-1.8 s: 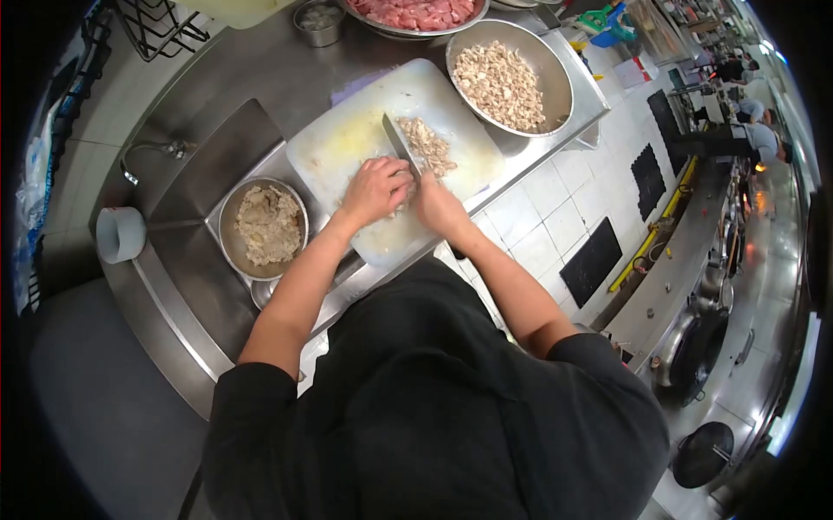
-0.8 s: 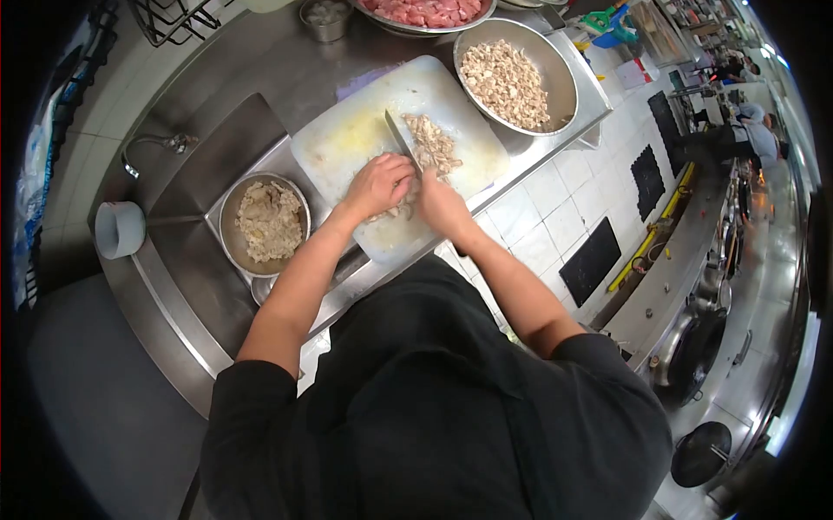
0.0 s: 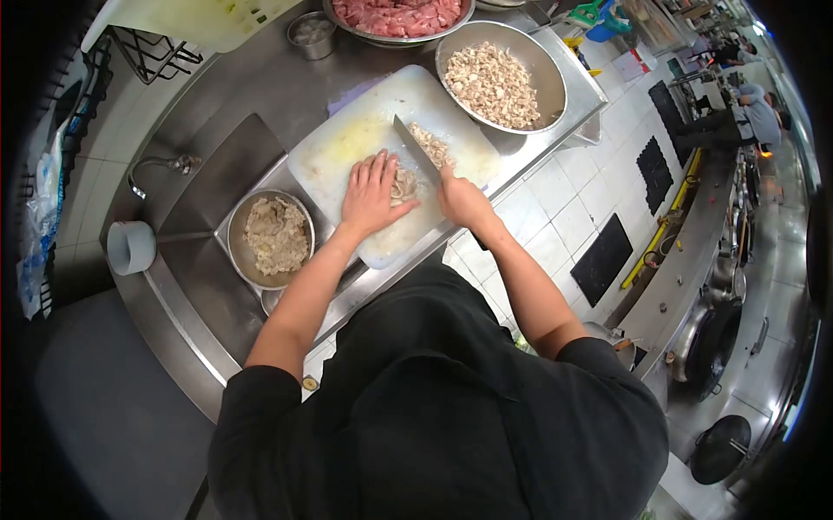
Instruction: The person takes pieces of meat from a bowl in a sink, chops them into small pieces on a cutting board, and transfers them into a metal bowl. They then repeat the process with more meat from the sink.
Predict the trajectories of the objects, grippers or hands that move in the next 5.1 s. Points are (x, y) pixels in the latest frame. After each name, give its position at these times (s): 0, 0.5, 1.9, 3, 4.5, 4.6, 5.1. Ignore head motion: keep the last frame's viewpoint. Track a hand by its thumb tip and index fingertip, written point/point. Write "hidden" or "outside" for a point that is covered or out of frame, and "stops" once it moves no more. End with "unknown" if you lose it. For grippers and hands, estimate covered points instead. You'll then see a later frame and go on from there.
kitchen knife: (422, 155) (412, 160) (405, 155) (403, 161) (390, 157) (397, 166) (394, 162)
left hand: (414, 201)/(395, 156) (407, 193)/(404, 173) (408, 194)/(404, 162) (408, 193)/(403, 165) (398, 186)/(399, 171) (398, 187)/(397, 172) (393, 185)/(391, 171)
right hand: (445, 190)/(448, 179) (439, 204)/(442, 190) (437, 195)/(438, 185) (429, 198)/(429, 190) (424, 194)/(424, 187) (424, 203)/(425, 195) (430, 192)/(427, 182)

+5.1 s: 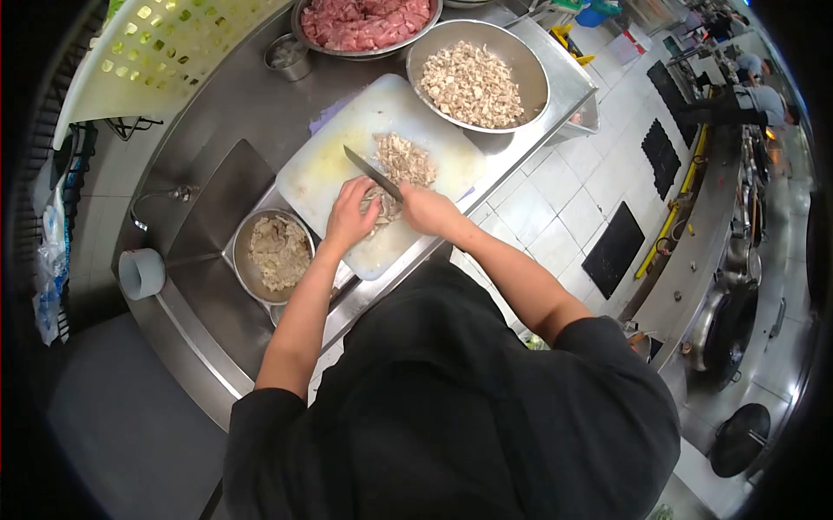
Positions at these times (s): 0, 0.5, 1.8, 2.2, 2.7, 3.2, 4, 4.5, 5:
left hand: (375, 199)/(372, 185) (378, 202)/(378, 192) (392, 215)/(393, 205) (387, 215)/(390, 204) (384, 215)/(386, 201) (381, 220)/(377, 202) (378, 216)/(378, 201) (376, 213)/(371, 194) (368, 207)/(365, 193)
right hand: (413, 202)/(410, 192) (405, 209)/(403, 200) (422, 217)/(421, 203) (410, 212)/(410, 199) (404, 213)/(406, 200) (406, 206)/(411, 194) (392, 210)/(399, 198) (402, 232)/(403, 220) (406, 218)/(407, 209)

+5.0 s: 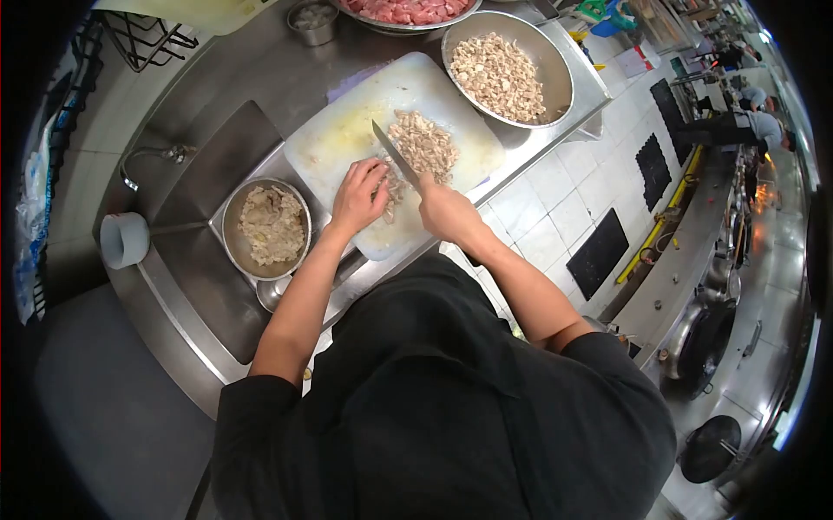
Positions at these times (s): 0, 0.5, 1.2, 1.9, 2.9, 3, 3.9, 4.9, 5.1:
kitchen knife: (398, 157) (401, 164) (384, 155) (383, 157) (398, 157) (400, 157) (370, 146) (372, 155) (389, 170)
left hand: (387, 184)/(386, 170) (386, 178)/(387, 168) (389, 180)/(390, 171) (387, 179)/(388, 171) (407, 193)/(390, 167) (402, 190)/(388, 167) (392, 190)/(388, 173) stops
right hand: (429, 200)/(429, 191) (433, 216)/(432, 206) (414, 199)/(415, 191) (411, 203)/(414, 194) (430, 202)/(434, 191) (432, 203)/(436, 190) (406, 182)/(409, 173) (418, 189)/(415, 183) (431, 199)/(428, 192)

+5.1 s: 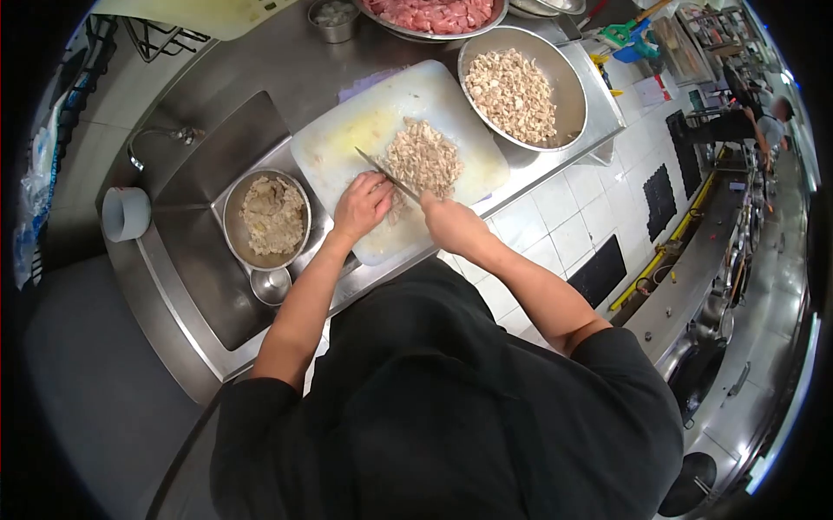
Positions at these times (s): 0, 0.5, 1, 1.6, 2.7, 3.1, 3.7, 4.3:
kitchen knife: (392, 178) (398, 185) (382, 166) (403, 173) (397, 176) (387, 162) (385, 175) (387, 181)
left hand: (390, 197)/(391, 186) (387, 194)/(388, 185) (386, 195)/(386, 186) (394, 209)/(389, 188) (399, 211)/(391, 184) (390, 203)/(388, 188) stops
right hand: (430, 212)/(428, 205) (441, 221)/(440, 214) (425, 200)/(422, 192) (433, 207)/(437, 201) (429, 216)/(429, 203) (422, 204)/(421, 195) (415, 222)/(418, 209) (414, 223)/(415, 213)

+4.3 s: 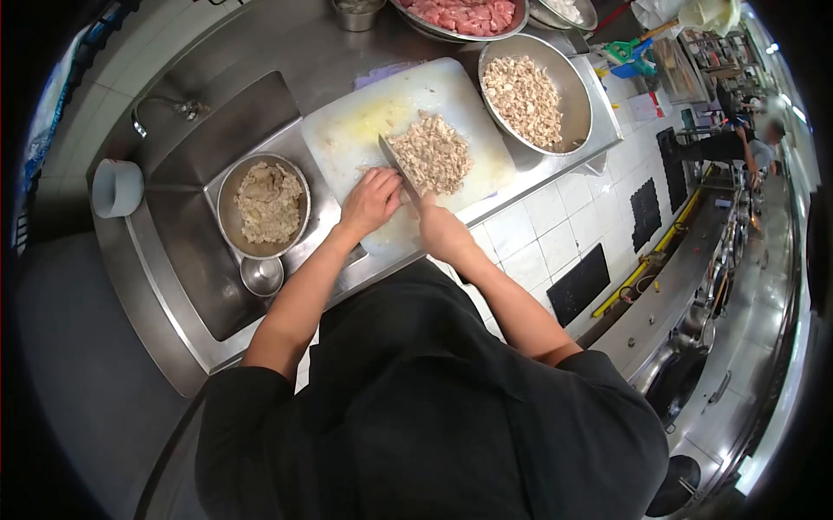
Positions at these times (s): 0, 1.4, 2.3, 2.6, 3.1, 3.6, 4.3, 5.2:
kitchen knife: (401, 172) (411, 166) (392, 153) (391, 152) (405, 157) (391, 173) (383, 165) (394, 163)
pale cooked meat pieces: (402, 192) (394, 190) (396, 198) (394, 198) (387, 194) (388, 199) (385, 199) (383, 191)
right hand: (425, 215)/(426, 205) (437, 212)/(439, 205) (413, 201)/(417, 189) (410, 202)/(413, 192) (427, 199)/(431, 190) (413, 224)/(414, 212) (403, 213)/(408, 205) (417, 208)/(421, 198)

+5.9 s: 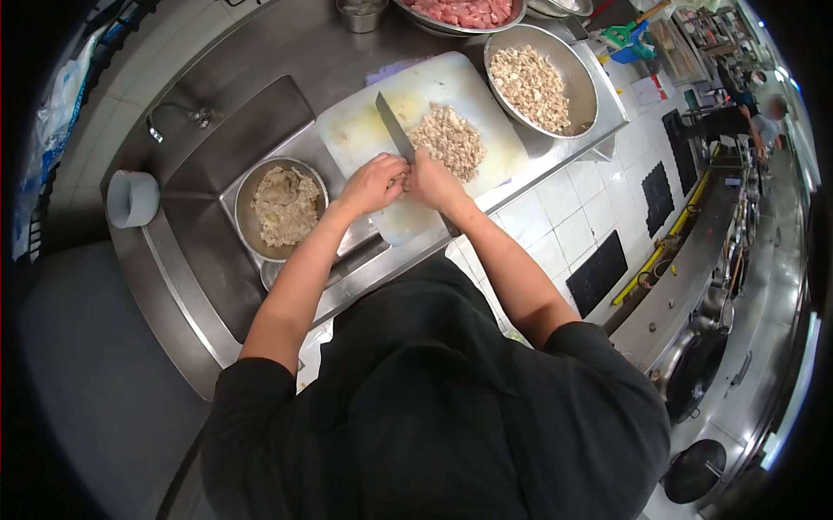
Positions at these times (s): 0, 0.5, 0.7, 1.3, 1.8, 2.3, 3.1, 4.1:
kitchen knife: (397, 131) (405, 137) (401, 159) (388, 142) (391, 155) (392, 145) (378, 144) (412, 149)
pale cooked meat pieces: (400, 182) (396, 179) (396, 186) (397, 186) (394, 187) (390, 189) (385, 191) (407, 171)
left hand: (401, 184)/(406, 174) (397, 182)/(398, 167) (396, 186)/(395, 169) (393, 187)/(396, 175) (391, 186)/(393, 176) (389, 188)/(391, 177) (384, 190)/(389, 181) (413, 182)/(412, 171)
right hand: (414, 174)/(424, 167) (425, 171)/(432, 165) (429, 201)/(431, 190) (414, 187)/(415, 176) (414, 204)/(420, 194) (414, 184)/(420, 176) (404, 186)/(405, 177) (440, 187)/(443, 180)

